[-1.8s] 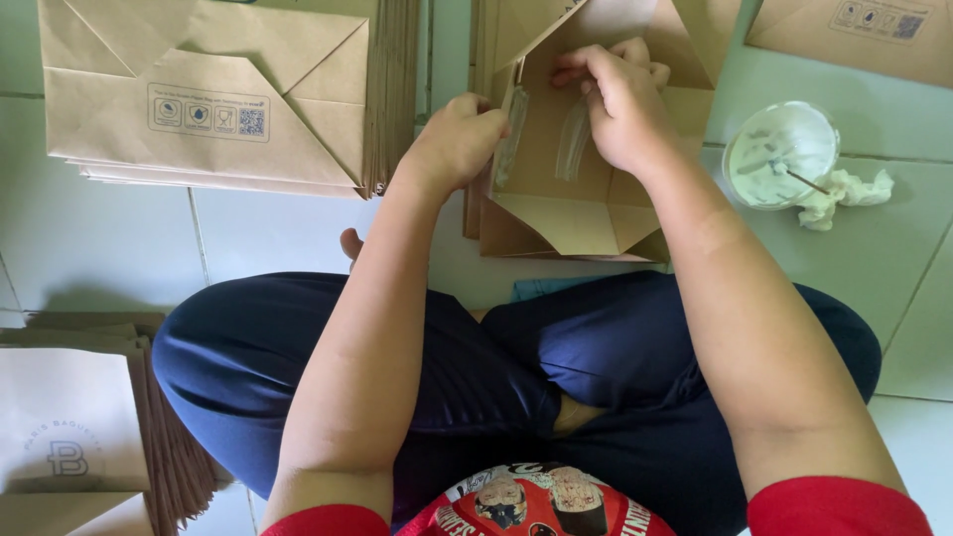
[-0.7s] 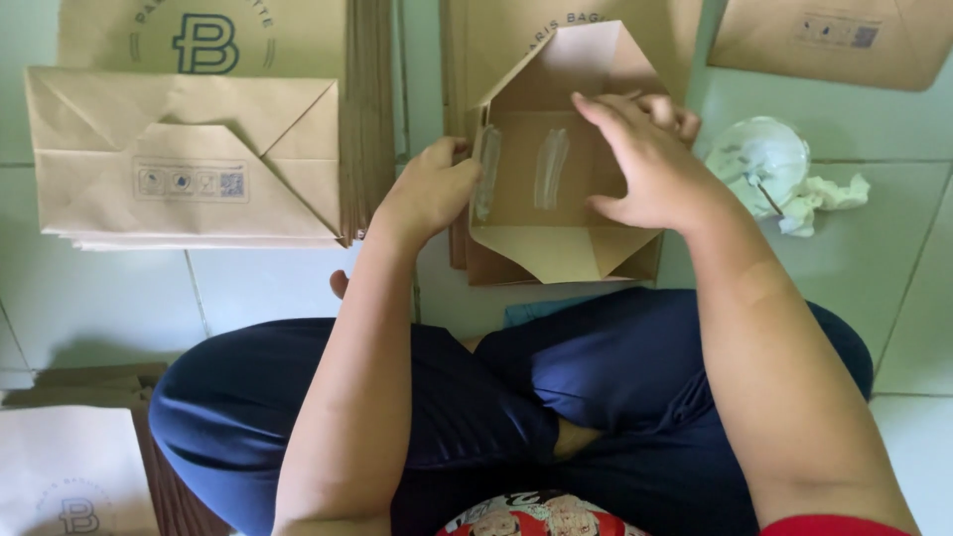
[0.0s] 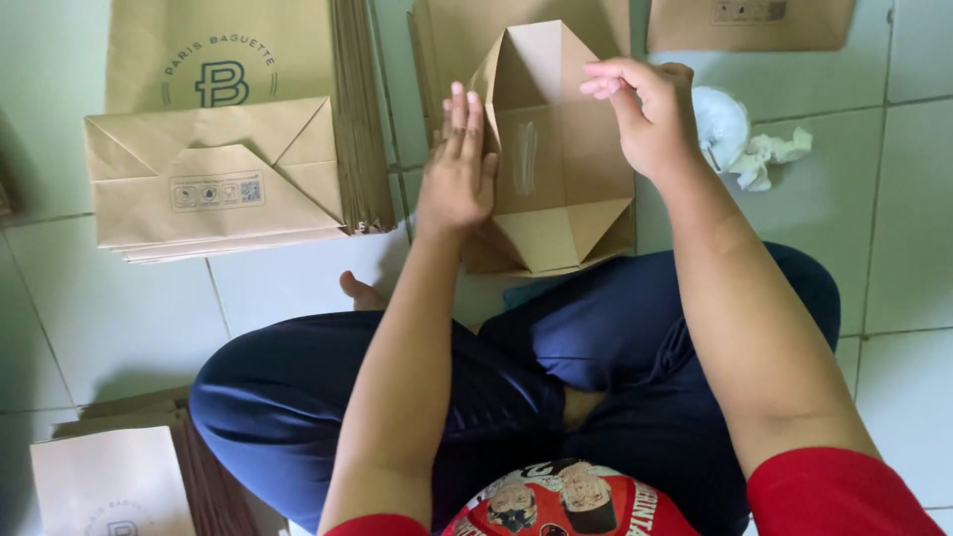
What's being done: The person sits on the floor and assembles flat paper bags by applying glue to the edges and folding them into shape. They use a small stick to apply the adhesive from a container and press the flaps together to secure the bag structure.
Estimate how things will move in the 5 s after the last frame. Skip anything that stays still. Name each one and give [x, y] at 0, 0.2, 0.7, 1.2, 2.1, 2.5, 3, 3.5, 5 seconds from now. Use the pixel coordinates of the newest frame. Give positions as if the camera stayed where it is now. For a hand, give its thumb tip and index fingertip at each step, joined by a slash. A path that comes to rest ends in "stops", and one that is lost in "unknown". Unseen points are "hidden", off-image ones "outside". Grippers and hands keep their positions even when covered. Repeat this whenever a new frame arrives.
brown paper bag with open bottom flaps: [543, 119] [544, 121] [539, 112] [546, 103] [532, 106] [533, 108] [538, 108] [546, 107] [531, 92]
left hand: [491, 153]/[472, 97] [507, 164]/[495, 113] [510, 164]/[497, 117] [514, 160]/[499, 113] [510, 163]/[496, 117] [509, 161]/[497, 117] [510, 157]/[496, 113] [513, 161]/[497, 112] [606, 114]/[601, 125]
right hand: [612, 71]/[588, 73] [629, 105]/[602, 93] [589, 146]/[559, 133] [751, 105]/[726, 75] [589, 176]/[584, 117] [566, 170]/[558, 168] [600, 164]/[597, 182] [729, 167]/[684, 171] [854, 127]/[851, 111]

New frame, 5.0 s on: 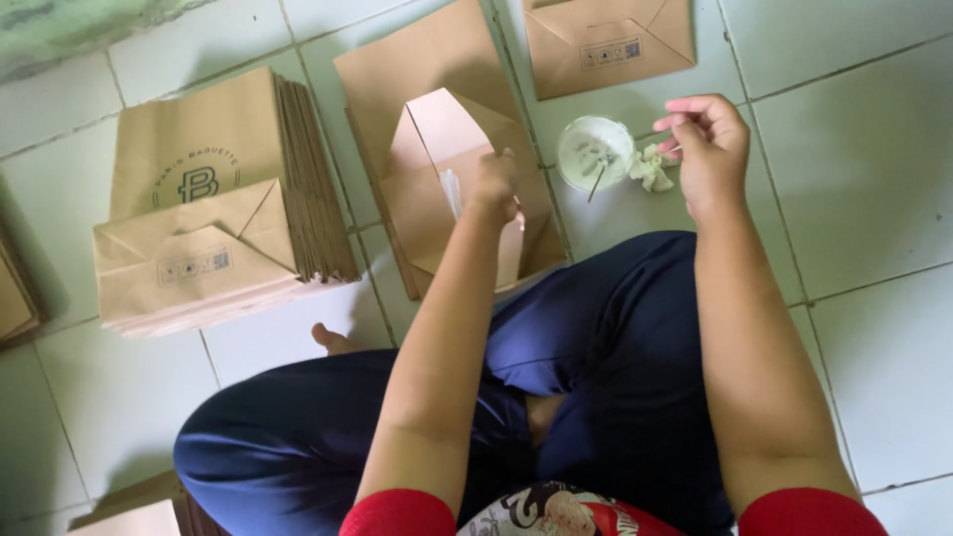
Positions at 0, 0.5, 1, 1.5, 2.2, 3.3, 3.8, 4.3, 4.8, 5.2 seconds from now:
thin glue stick: [597, 180] [587, 188] [588, 181] [601, 161] [597, 165] [593, 170] [581, 169] [587, 142] [594, 160] [594, 156]
left hand: [506, 153]/[510, 164] [521, 181]/[499, 171] [551, 233]/[514, 188] [596, 229]/[571, 216] [590, 211]/[588, 192] [595, 197]/[588, 191] [590, 198]/[556, 184] [587, 198]/[551, 179] [589, 200]/[568, 182] [595, 201]/[563, 180]
right hand: [680, 119]/[671, 108] [604, 203]/[592, 192] [585, 201]/[582, 199] [625, 144]/[621, 145] [618, 146]/[615, 154] [611, 147]/[630, 162] [599, 154]/[594, 157] [611, 127]/[602, 124] [618, 144]/[603, 147] [622, 133]/[614, 136]

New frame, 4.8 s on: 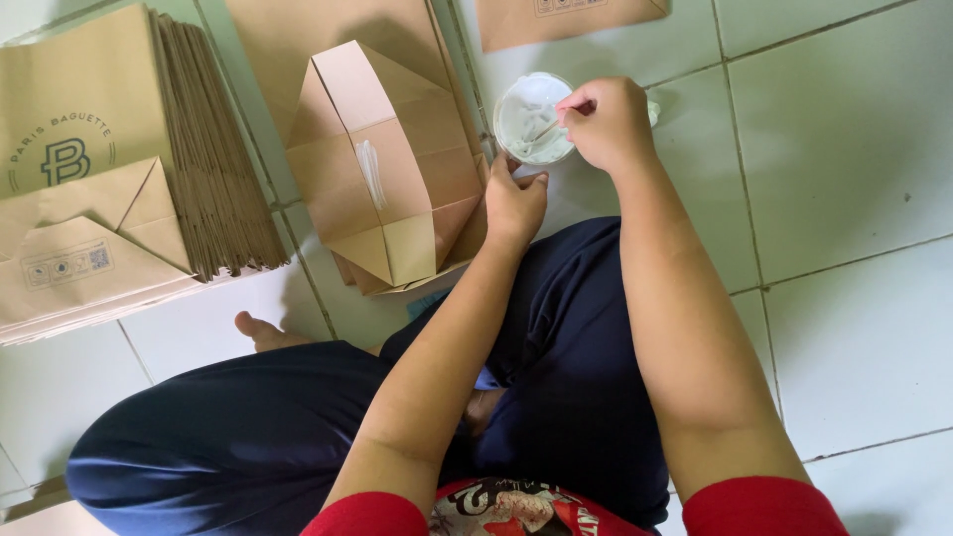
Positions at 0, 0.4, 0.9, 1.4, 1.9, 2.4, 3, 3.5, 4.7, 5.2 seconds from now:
brown paper bag with open bottom flaps: [371, 122] [371, 122] [371, 122] [371, 122] [371, 122] [371, 122] [359, 147] [383, 143] [387, 144] [395, 145]
thin glue stick: [548, 128] [548, 125] [552, 121] [553, 120] [568, 112] [580, 80] [384, 133] [408, 118] [443, 139] [446, 148]
round plastic glue cup: [535, 118] [539, 113] [534, 115] [537, 115] [518, 107] [509, 90] stops
left hand: [540, 176]/[520, 152] [547, 178]/[516, 149] [544, 153]/[503, 140] [532, 155]/[506, 145] [525, 158]/[514, 153] [464, 228]/[451, 202] [466, 238]/[456, 185] [467, 229]/[469, 194] [477, 225]/[450, 158] [483, 226]/[475, 186]
right hand: [572, 114]/[556, 117] [575, 102]/[566, 105] [580, 106]/[570, 107] [589, 110]/[579, 107] [604, 110]/[593, 104] [611, 75]/[614, 69] [403, 98]/[397, 99] [414, 101]/[411, 98] [480, 150]/[452, 141] [458, 150]/[466, 147]

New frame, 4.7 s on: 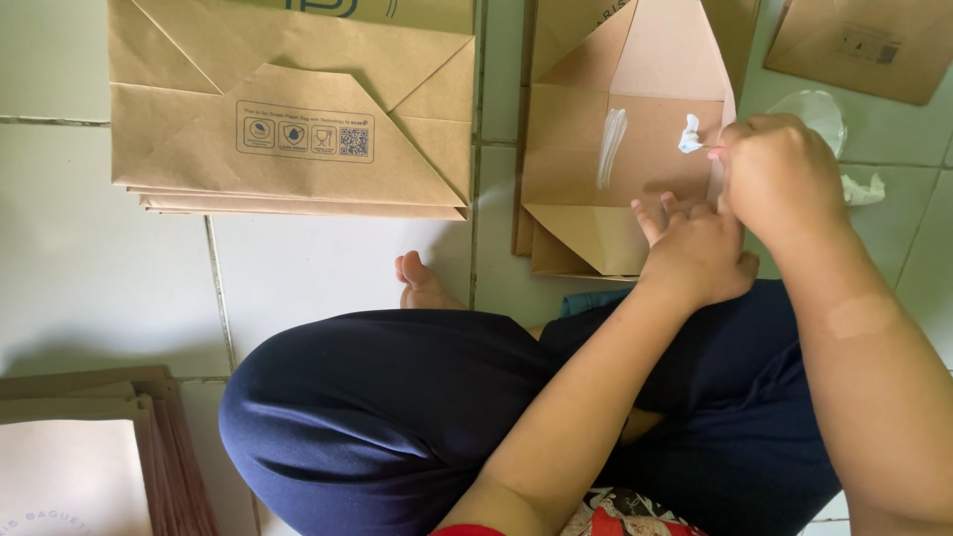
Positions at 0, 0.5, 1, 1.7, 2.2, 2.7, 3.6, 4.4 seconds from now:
brown paper bag with open bottom flaps: [637, 127] [633, 128] [632, 128] [635, 126] [638, 129] [636, 129] [625, 123] [642, 94]
thin glue stick: [704, 146] [703, 157] [694, 173] [689, 173] [710, 118] [693, 164] [850, 141] hidden
left hand: [747, 257]/[725, 173] [741, 258]/[717, 207] [741, 255]/[723, 205] [736, 257]/[723, 218] [743, 261]/[722, 227] [735, 257]/[718, 217] [738, 255]/[712, 224] [644, 169]/[674, 139]
right hand: [750, 175]/[716, 152] [721, 165]/[729, 165] [735, 181]/[715, 180] [738, 175]/[718, 164] [766, 130]/[735, 115] [740, 177]/[709, 168] [882, 145]/[884, 156] [861, 134]/[873, 99]

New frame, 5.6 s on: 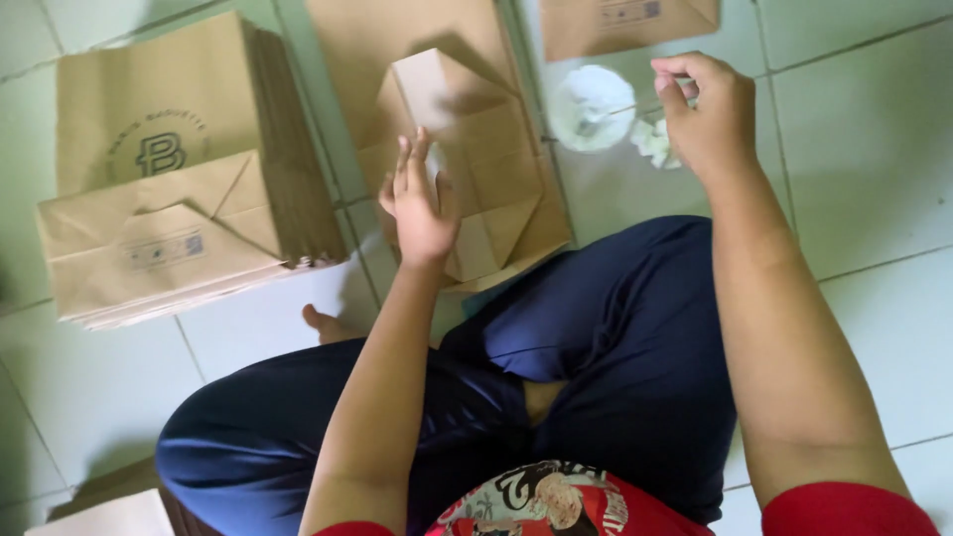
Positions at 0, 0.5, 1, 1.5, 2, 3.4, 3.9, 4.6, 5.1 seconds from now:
thin glue stick: [614, 112] [615, 115] [609, 132] [608, 131] [619, 86] [403, 121] [405, 116] [408, 99] [395, 133]
left hand: [440, 179]/[425, 135] [572, 182]/[532, 150] [595, 173]/[541, 153] [589, 176]/[540, 164] [504, 198]/[483, 170] [403, 218]/[389, 173] [407, 220]/[390, 173] [410, 222]/[391, 175] [414, 225]/[390, 175]
right hand: [665, 79]/[655, 66] [660, 117]/[641, 119] [647, 127]/[643, 135] [642, 137]/[633, 142] [642, 113]/[634, 116] [431, 141]/[425, 139] [431, 141]/[424, 139] [434, 118]/[428, 116] [420, 157]/[417, 154]

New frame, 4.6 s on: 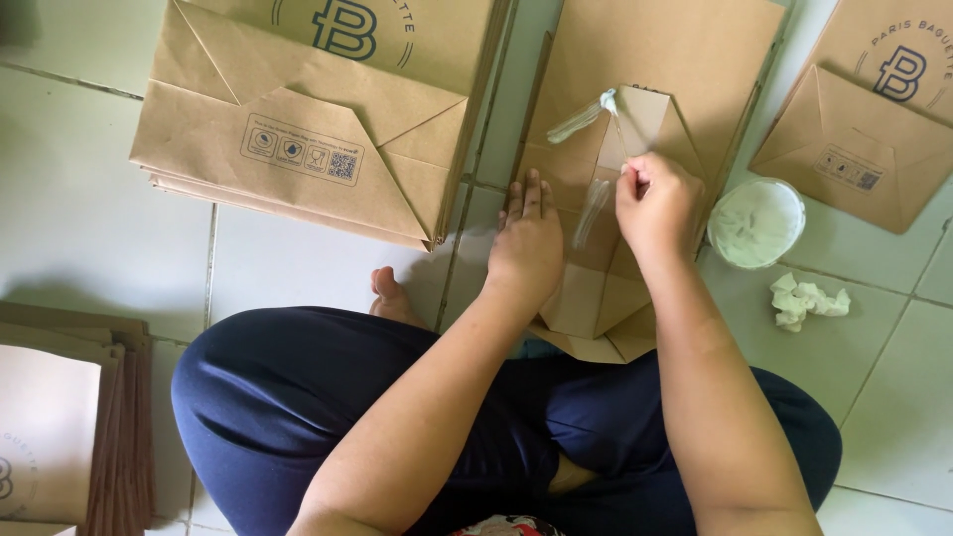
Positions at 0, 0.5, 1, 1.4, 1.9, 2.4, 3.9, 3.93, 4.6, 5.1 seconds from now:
thin glue stick: [619, 134] [584, 158] [623, 151] [644, 154] [628, 148] [645, 148] [805, 188] [817, 194] [801, 238] [820, 246]
left hand: [534, 248]/[540, 189] [537, 253]/[541, 190] [533, 253]/[540, 192] [552, 244]/[541, 191] [563, 244]/[541, 191] stops
right hand: [634, 171]/[630, 166] [596, 200]/[595, 195] [625, 186]/[626, 183] [645, 188]/[640, 186] [635, 179]/[632, 176] [638, 180]/[638, 182] [813, 234]/[800, 237] [825, 243]/[811, 243] [816, 257]/[802, 258] [843, 278]/[808, 273]

